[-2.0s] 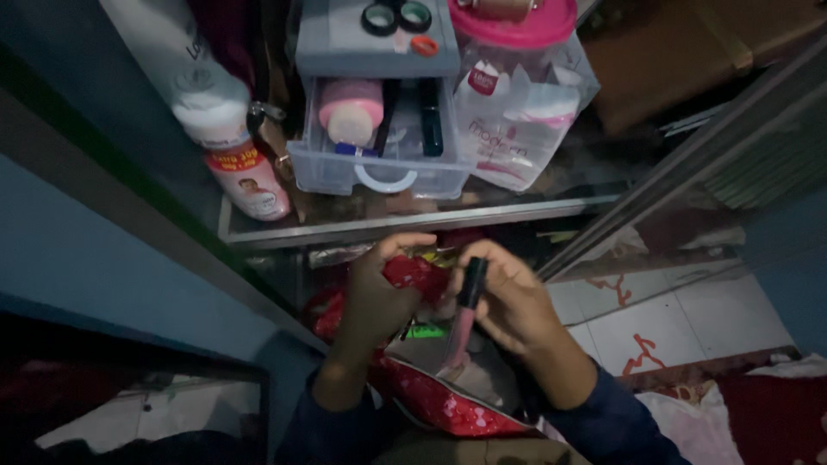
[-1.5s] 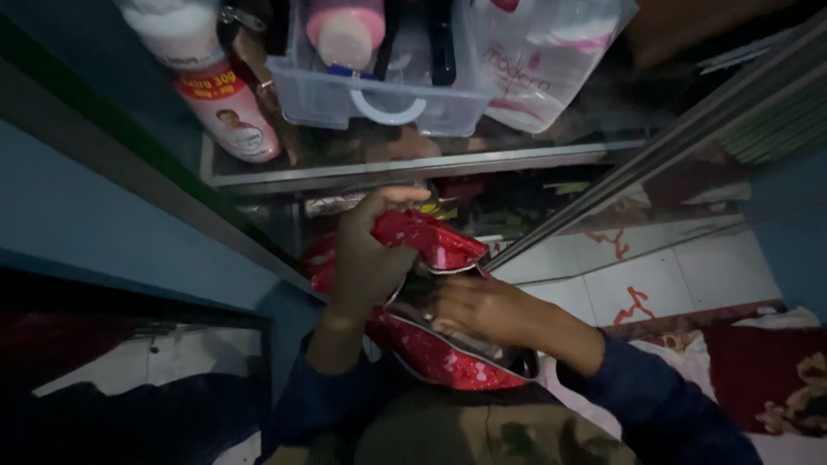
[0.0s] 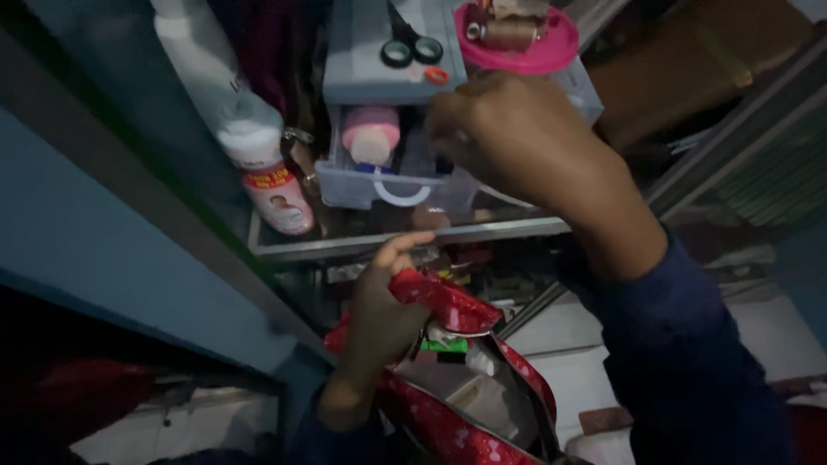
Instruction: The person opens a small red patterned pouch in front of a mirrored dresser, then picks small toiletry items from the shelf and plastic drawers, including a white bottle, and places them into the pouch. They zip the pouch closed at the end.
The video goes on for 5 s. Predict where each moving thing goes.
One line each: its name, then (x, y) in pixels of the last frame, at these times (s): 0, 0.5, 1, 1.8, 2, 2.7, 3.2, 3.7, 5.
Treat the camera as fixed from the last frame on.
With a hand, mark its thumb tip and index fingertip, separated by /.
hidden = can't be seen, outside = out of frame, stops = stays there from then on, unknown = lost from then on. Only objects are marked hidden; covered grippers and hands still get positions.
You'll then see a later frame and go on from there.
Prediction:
red patterned pouch: (446, 381) (438, 343) (441, 332) (438, 336) (437, 339) (438, 366) (436, 370) (435, 362) (429, 339)
dark teal cosmetic tube: (443, 161) (443, 161) (432, 153) (414, 141) (425, 96) (466, 291) (451, 356) hidden hidden
clear plastic drawer with white handle: (397, 171) (397, 171) (397, 171) (397, 171) (397, 171) (397, 171) (397, 171) (397, 171) (389, 140)
left hand: (434, 293)/(432, 238) (424, 279)/(423, 214) (429, 270)/(436, 219) (430, 273)/(438, 224) (428, 275)/(438, 231) (423, 301)/(430, 256) (424, 300)/(427, 260) (428, 317)/(437, 268) (413, 275)/(383, 180)
right hand: (443, 148)/(442, 127) (430, 138)/(406, 129) (446, 143)/(421, 145) (427, 150)/(388, 126) (439, 120)/(424, 76) (482, 262)/(458, 264) (463, 368)/(458, 346) (451, 372)/(431, 350) (431, 167)/(453, 57)

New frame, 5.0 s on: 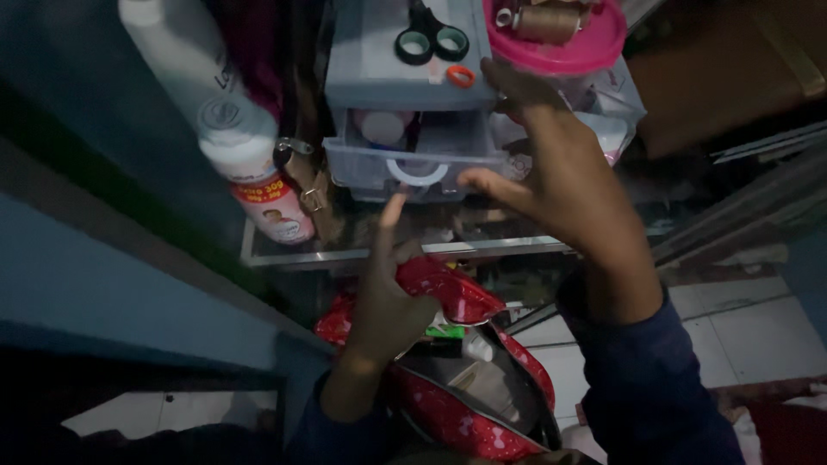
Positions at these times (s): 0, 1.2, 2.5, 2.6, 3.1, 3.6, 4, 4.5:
red patterned pouch: (452, 368) (461, 380) (471, 374) (472, 372) (481, 361) (479, 367) (481, 371) (493, 381)
left hand: (434, 297)/(402, 193) (429, 325)/(420, 249) (425, 317)/(415, 275) (416, 314)/(407, 271) (436, 367)/(429, 315) (465, 284)/(473, 280) (495, 281)/(494, 272) (502, 299)/(505, 293)
right hand: (460, 187)/(493, 65) (527, 243)/(532, 221) (494, 333)/(490, 327) (493, 332)/(489, 329) (520, 275)/(521, 279) (508, 271)/(506, 272) (513, 271)/(511, 271) (520, 294)/(521, 294)

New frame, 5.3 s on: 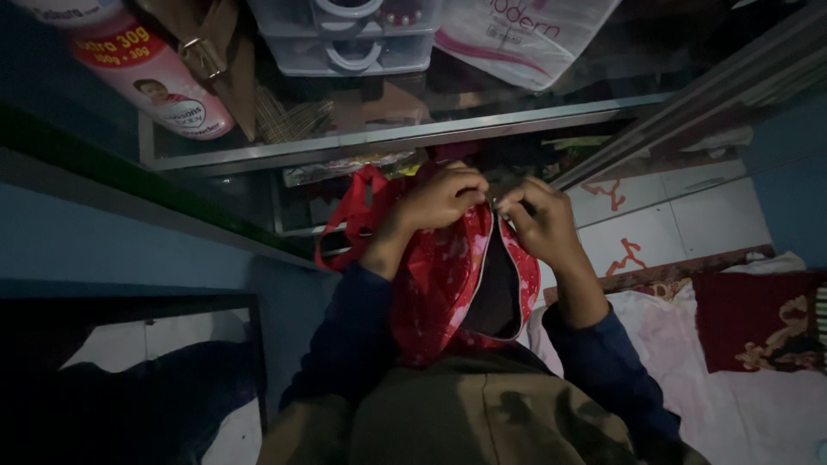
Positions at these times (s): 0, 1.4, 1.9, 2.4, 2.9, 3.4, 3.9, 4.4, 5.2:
red patterned pouch: (459, 274) (459, 261) (451, 254) (468, 236) (465, 249) (469, 227) (463, 225) (450, 211) (452, 218)
left hand: (485, 198)/(487, 191) (475, 185)/(487, 181) (467, 179)/(471, 180) (464, 194)/(472, 180) (462, 192)/(463, 189) (459, 189)/(466, 191) (429, 184)/(444, 175) (446, 219)/(456, 203) (433, 212)/(438, 203)
right hand: (502, 202)/(502, 201) (494, 189)/(498, 193) (505, 257)/(495, 263) (529, 218)/(527, 227) (488, 200)/(486, 208) (515, 239)/(509, 253) (518, 246)/(514, 261) (483, 218)/(481, 230) (474, 282)/(475, 289)

